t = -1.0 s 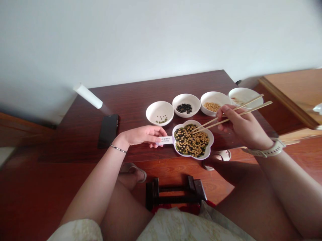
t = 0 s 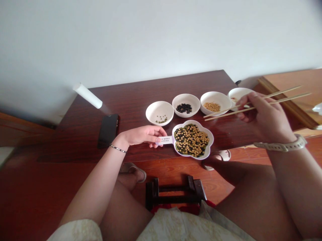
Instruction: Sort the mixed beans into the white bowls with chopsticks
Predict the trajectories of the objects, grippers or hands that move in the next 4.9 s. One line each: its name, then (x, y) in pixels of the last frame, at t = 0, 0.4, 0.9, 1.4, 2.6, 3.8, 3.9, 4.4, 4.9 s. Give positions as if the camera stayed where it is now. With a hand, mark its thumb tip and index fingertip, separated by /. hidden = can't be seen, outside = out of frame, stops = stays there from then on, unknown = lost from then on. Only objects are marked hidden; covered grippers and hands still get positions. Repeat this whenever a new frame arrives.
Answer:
pair of wooden chopsticks: (255, 105) (242, 113) (242, 115) (240, 116) (268, 101) (225, 120) stops
right hand: (247, 95)/(243, 105) (233, 105)/(229, 117) (229, 108)/(227, 122) (226, 109)/(226, 123) (267, 90)/(260, 100) (218, 111)/(215, 123) stops

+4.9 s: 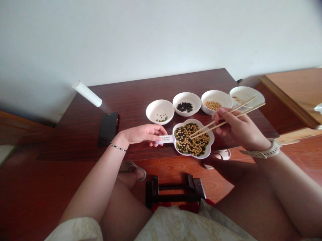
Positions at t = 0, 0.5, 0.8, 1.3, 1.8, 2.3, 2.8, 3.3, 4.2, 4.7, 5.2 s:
pair of wooden chopsticks: (225, 119) (248, 108) (226, 119) (231, 116) (271, 99) (229, 119) (228, 119) (228, 119) (228, 119) (233, 116) (209, 102)
right hand: (219, 109)/(217, 122) (239, 98)/(235, 110) (220, 109)/(218, 121) (225, 106)/(222, 118) (272, 89)/(266, 96) (222, 109)/(221, 122) (221, 110)/(219, 123) (221, 110)/(220, 123) (221, 110)/(220, 123) (226, 105)/(224, 118) (209, 89)/(207, 101)

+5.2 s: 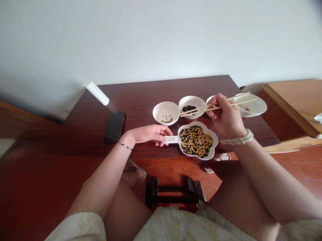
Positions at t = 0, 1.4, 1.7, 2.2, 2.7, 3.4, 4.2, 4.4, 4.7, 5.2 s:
pair of wooden chopsticks: (216, 106) (214, 123) (218, 120) (245, 108) (241, 115) (250, 113) (253, 110) (239, 117) (236, 118) (239, 118)
right hand: (217, 94)/(215, 104) (209, 113)/(209, 125) (213, 110)/(213, 121) (241, 99)/(240, 107) (235, 105)/(229, 116) (241, 103)/(235, 115) (248, 100)/(242, 110) (232, 109)/(229, 120) stops

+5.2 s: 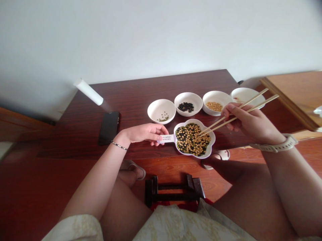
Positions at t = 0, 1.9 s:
pair of wooden chopsticks: (236, 114) (266, 120)
right hand: (227, 106)/(225, 118) (283, 109)/(267, 117)

